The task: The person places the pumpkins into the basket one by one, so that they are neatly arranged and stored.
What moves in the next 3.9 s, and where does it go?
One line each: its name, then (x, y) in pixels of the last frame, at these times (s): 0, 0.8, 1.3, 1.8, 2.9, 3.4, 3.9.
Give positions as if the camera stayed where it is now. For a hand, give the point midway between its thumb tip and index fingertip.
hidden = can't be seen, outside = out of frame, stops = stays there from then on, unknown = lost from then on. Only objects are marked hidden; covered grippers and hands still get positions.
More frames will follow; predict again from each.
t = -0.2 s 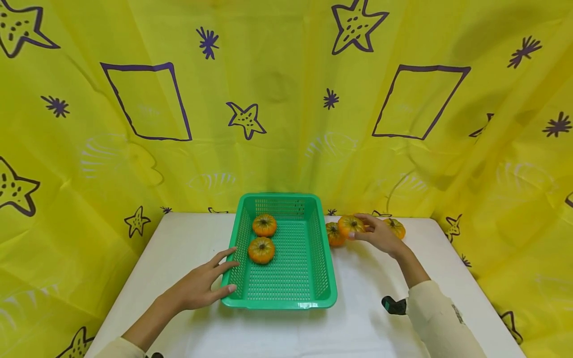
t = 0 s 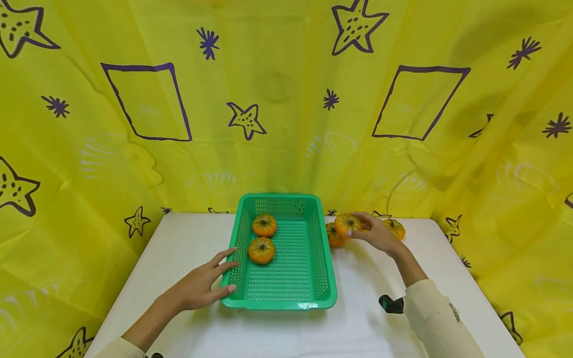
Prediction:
small orange pumpkin: (347, 226) (329, 217) (314, 218) (301, 218) (283, 220) (276, 223) (277, 226)
right hand: (353, 224) (335, 215) (320, 216) (307, 216) (288, 216) (281, 220) (280, 223)

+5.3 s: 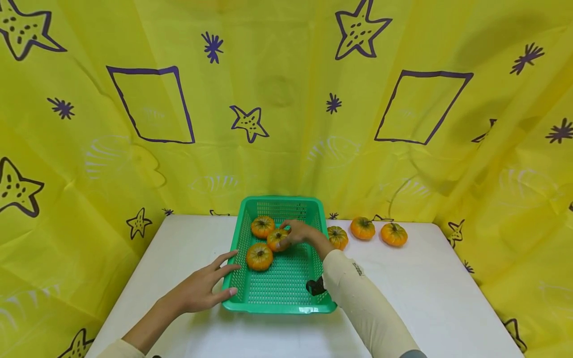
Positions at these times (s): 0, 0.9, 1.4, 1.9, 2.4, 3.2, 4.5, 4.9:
small orange pumpkin: (278, 240) (275, 248) (271, 248) (269, 248) (266, 249) (262, 249) stops
small orange pumpkin: (260, 258) (257, 268) (258, 270) stops
right hand: (282, 238) (280, 247) (277, 246) (276, 247) (273, 247) (271, 249) (276, 235) (289, 224)

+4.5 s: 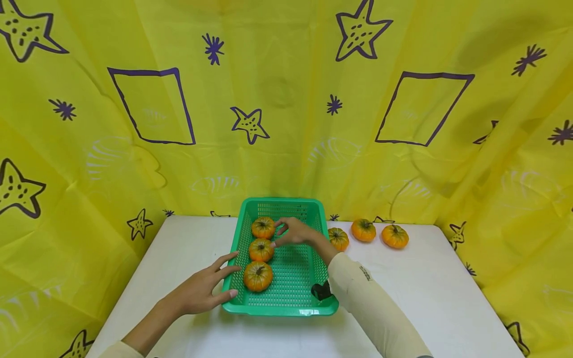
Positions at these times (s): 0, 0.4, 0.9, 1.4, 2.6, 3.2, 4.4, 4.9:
small orange pumpkin: (338, 240) (338, 240) (338, 240) (338, 240) (338, 240) (337, 239) (339, 226) (343, 221)
right hand: (277, 236) (290, 225) (320, 217) (344, 227) (340, 237) (340, 238) (345, 226) (349, 217)

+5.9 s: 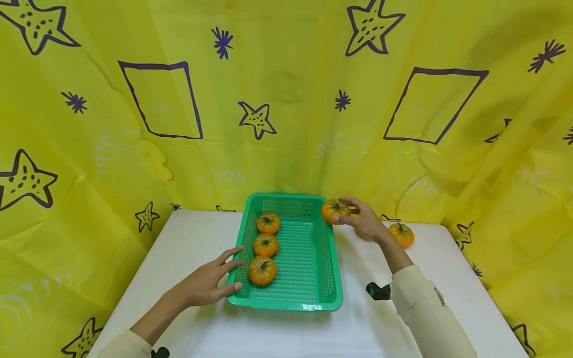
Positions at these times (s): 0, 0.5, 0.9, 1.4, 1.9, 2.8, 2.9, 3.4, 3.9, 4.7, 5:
small orange pumpkin: (336, 212) (331, 209) (325, 210) (320, 210) (315, 212) (303, 215) (302, 214) (298, 218) (295, 221) (294, 226) (295, 228)
right hand: (342, 208) (337, 205) (331, 207) (325, 207) (320, 208) (308, 211) (307, 211) (303, 213) (299, 218) (299, 223) (300, 225)

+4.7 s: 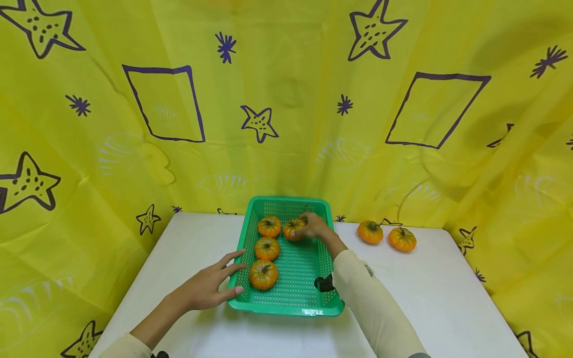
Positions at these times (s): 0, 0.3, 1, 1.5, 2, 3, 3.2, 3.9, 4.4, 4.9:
right hand: (301, 226) (301, 228) (302, 228) (301, 228) (299, 219) (335, 217) (350, 222) (397, 222) (408, 232) (407, 236)

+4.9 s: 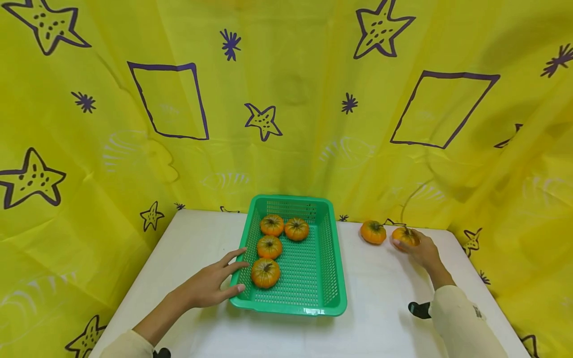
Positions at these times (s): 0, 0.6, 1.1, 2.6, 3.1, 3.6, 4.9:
small orange pumpkin: (405, 239) (405, 240) (406, 241) (363, 217) (351, 218) (336, 219) (305, 233)
right hand: (411, 236) (414, 239) (415, 240) (369, 215) (357, 215) (341, 216) (308, 229)

